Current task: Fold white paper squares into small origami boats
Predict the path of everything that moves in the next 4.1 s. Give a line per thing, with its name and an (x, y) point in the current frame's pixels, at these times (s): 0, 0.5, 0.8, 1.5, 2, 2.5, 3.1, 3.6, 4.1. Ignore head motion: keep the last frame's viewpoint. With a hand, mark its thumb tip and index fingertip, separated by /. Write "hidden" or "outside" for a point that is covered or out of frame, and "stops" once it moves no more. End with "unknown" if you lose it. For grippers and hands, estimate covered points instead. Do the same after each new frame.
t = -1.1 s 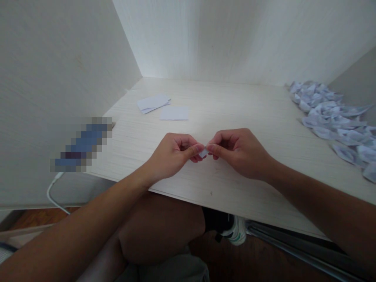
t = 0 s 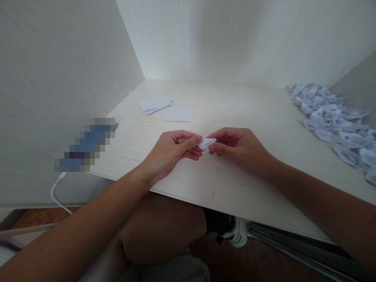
small white origami boat: (206, 143) (208, 140) (210, 139) (208, 138) (208, 139) (205, 145) (206, 150) (206, 152) (205, 153)
left hand: (207, 136)/(201, 142) (210, 134)/(204, 141) (208, 135)/(204, 135) (206, 136)/(202, 131) (203, 138)/(202, 133) (203, 145)/(202, 137) (204, 153)/(204, 140) (205, 157)/(204, 144) (204, 160)/(204, 145)
right hand: (206, 148)/(206, 142) (209, 141)/(207, 135) (211, 140)/(212, 135) (212, 137)/(213, 135) (214, 136)/(213, 133) (211, 143)/(209, 138) (210, 153)/(209, 144) (210, 155)/(208, 146) (209, 154)/(210, 149)

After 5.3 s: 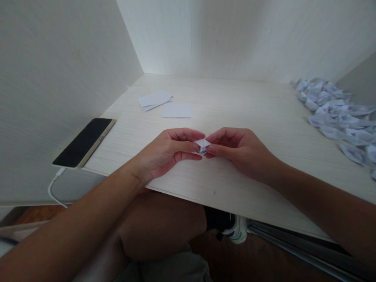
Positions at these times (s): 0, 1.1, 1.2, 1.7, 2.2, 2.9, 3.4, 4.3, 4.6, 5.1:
left hand: (202, 148)/(204, 137) (204, 151)/(202, 140) (203, 153)/(202, 142) (204, 155)/(204, 143) (210, 147)/(205, 138) (212, 154)/(207, 141) (219, 150)/(210, 141) (209, 153)/(209, 146) (210, 152)/(207, 144) (212, 146)/(208, 138)
right hand: (205, 150)/(207, 143) (203, 149)/(202, 145) (202, 151)/(201, 147) (205, 150)/(206, 151) (210, 143)/(212, 145) (205, 151)/(208, 151) (204, 146)/(210, 149) (203, 153)/(208, 155) (201, 152)/(204, 151) (205, 145)/(206, 145)

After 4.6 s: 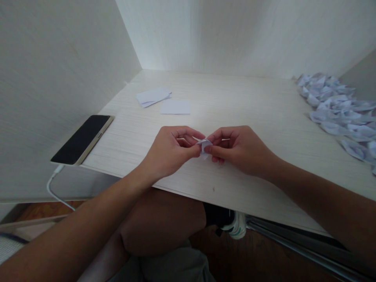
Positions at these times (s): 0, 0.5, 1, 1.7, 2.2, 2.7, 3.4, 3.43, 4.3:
small white origami boat: (204, 147) (208, 141) (206, 144) (205, 147) (207, 145) (212, 138) (213, 134) (214, 134) (206, 132)
left hand: (210, 148)/(206, 140) (211, 143)/(208, 134) (209, 143)/(207, 137) (209, 148)/(203, 137) (209, 144)/(207, 140) (213, 137)/(209, 133) (213, 134)/(212, 126) (212, 134)/(212, 126) (213, 132)/(209, 125)
right hand: (200, 148)/(203, 148) (205, 141)/(205, 141) (203, 145)/(205, 145) (204, 151)/(202, 145) (204, 145)/(205, 147) (210, 138)/(210, 139) (214, 134)/(211, 138) (215, 134)/(212, 138) (217, 135)/(205, 134)

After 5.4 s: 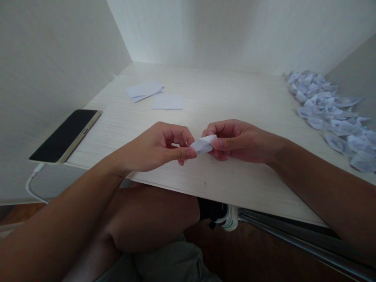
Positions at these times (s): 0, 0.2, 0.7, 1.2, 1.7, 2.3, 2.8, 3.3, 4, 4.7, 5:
small white origami boat: (203, 144) (204, 152) (200, 159) (201, 128) (204, 119) (199, 119) (201, 119) (200, 118) (190, 133) (199, 125) (200, 128)
left hand: (198, 155)/(192, 156) (196, 164)/(191, 163) (196, 168)/(191, 168) (210, 138)/(206, 136) (221, 123)/(209, 131) (212, 126)/(196, 129) (215, 125)/(198, 122) (212, 123)/(192, 110) (204, 140)/(207, 129) (205, 130)/(200, 115) (201, 129)/(193, 124)
right hand: (208, 145)/(213, 146) (213, 148)/(213, 149) (210, 155)/(211, 156) (211, 130)/(213, 136) (213, 123)/(210, 129) (208, 121)/(206, 114) (210, 125)/(209, 116) (208, 126)/(210, 114) (202, 136)/(204, 131) (207, 126)/(208, 120) (210, 129)/(209, 124)

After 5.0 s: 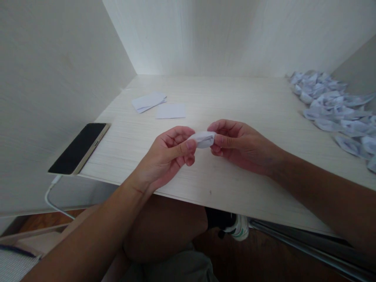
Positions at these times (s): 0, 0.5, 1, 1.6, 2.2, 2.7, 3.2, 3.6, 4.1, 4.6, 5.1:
small white origami boat: (202, 139) (197, 153) (197, 148) (202, 148) (205, 148) (206, 146) (200, 159) (198, 176) (201, 150) (201, 150) (208, 137)
left hand: (202, 141)/(195, 136) (187, 160)/(195, 167) (192, 154)/(200, 155) (196, 158)/(202, 152) (201, 156)/(204, 156) (201, 152)/(206, 155) (197, 164)/(200, 170) (194, 180)/(192, 179) (202, 155)/(197, 152) (199, 149)/(198, 149) (205, 139)/(205, 140)
right hand: (212, 140)/(211, 134) (209, 149)/(206, 158) (208, 149)/(199, 155) (205, 150)/(204, 153) (209, 148)/(208, 146) (212, 147)/(205, 147) (208, 156)/(204, 164) (201, 178)/(204, 182) (205, 150)/(208, 147) (202, 144)/(209, 144) (207, 136)/(211, 125)

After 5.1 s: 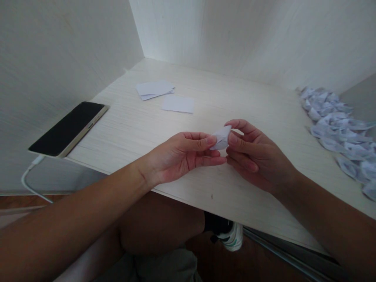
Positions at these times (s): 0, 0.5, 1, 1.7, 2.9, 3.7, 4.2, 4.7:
small white origami boat: (220, 139) (221, 137) (216, 139) (211, 142) (207, 147) (210, 137) (255, 143) hidden
left hand: (216, 140)/(216, 141) (223, 140)/(215, 145) (211, 144)/(215, 146) (208, 149)/(206, 147) (204, 151)/(200, 153) (209, 142)/(207, 138) (245, 227)/(249, 233) outside
right hand: (222, 138)/(226, 126) (226, 136)/(222, 127) (215, 145)/(215, 141) (221, 142)/(216, 146) (219, 147)/(215, 151) (214, 142)/(214, 144) (266, 155)/(260, 158) (373, 209)/(362, 211)

